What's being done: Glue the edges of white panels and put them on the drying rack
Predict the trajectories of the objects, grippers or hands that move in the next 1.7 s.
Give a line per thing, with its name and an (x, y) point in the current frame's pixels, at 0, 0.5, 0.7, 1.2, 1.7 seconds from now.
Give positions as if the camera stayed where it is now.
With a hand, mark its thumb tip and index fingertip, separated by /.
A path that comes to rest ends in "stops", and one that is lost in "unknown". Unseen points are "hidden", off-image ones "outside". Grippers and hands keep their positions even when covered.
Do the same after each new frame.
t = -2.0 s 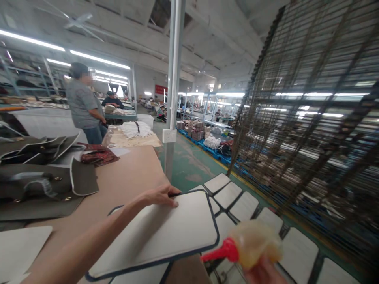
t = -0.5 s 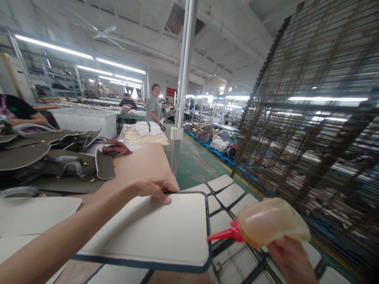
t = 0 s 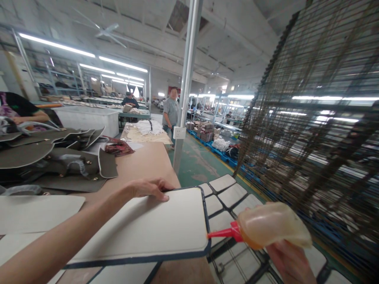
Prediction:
glue squeeze bottle with red nozzle: (269, 226) (263, 226) (261, 225) (254, 217) (246, 214)
white panel with dark border: (148, 229) (149, 223) (155, 218) (162, 214) (163, 217)
left hand: (170, 202)/(178, 205) (166, 196)/(176, 196) (167, 194)/(175, 195) (172, 190)/(180, 192) (176, 188)/(182, 191)
right hand: (274, 230)/(277, 204) (262, 230)/(271, 209) (257, 231)/(277, 217) (251, 219)/(268, 206) (245, 216)/(260, 204)

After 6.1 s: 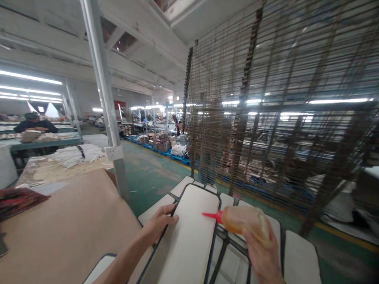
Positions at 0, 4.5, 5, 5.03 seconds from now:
white panel with dark border: (101, 269) outside outside outside
left hand: (179, 221)/(186, 214) outside outside outside

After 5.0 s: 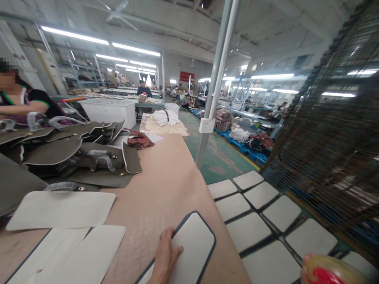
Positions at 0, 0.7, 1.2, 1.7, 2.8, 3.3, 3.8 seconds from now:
white panel with dark border: (184, 254) outside outside outside outside outside outside
left hand: (177, 244)/(176, 230) outside outside unknown

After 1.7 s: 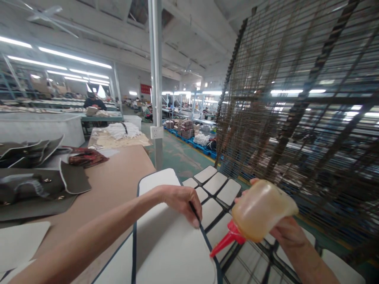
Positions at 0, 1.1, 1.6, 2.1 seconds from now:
white panel with dark border: (172, 248) (158, 253) (152, 244) (154, 233)
left hand: (203, 232)/(201, 231) (188, 227)/(191, 225) (182, 210)/(181, 211) (178, 196)/(174, 199)
right hand: (273, 215)/(256, 183) (263, 219)/(255, 183) (262, 216)/(259, 185) (259, 212)/(266, 189)

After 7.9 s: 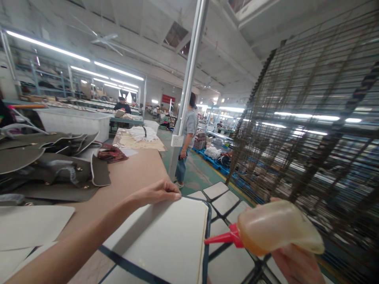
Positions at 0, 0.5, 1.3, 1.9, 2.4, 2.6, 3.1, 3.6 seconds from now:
glue squeeze bottle with red nozzle: (276, 228) (268, 236) (264, 227) (261, 222) (260, 224) (263, 220) stops
white panel with dark border: (161, 241) (156, 234) (163, 220) (182, 247) (183, 256) (182, 246) (184, 233) (185, 232)
left hand: (184, 196)/(175, 205) (178, 193)/(170, 202) (170, 181)/(167, 189) (169, 222)/(169, 214) (176, 236)/(172, 218) (176, 226)/(174, 211) (177, 218)/(177, 209) (178, 215)/(179, 206)
right hand: (277, 232)/(271, 202) (266, 240)/(265, 209) unknown

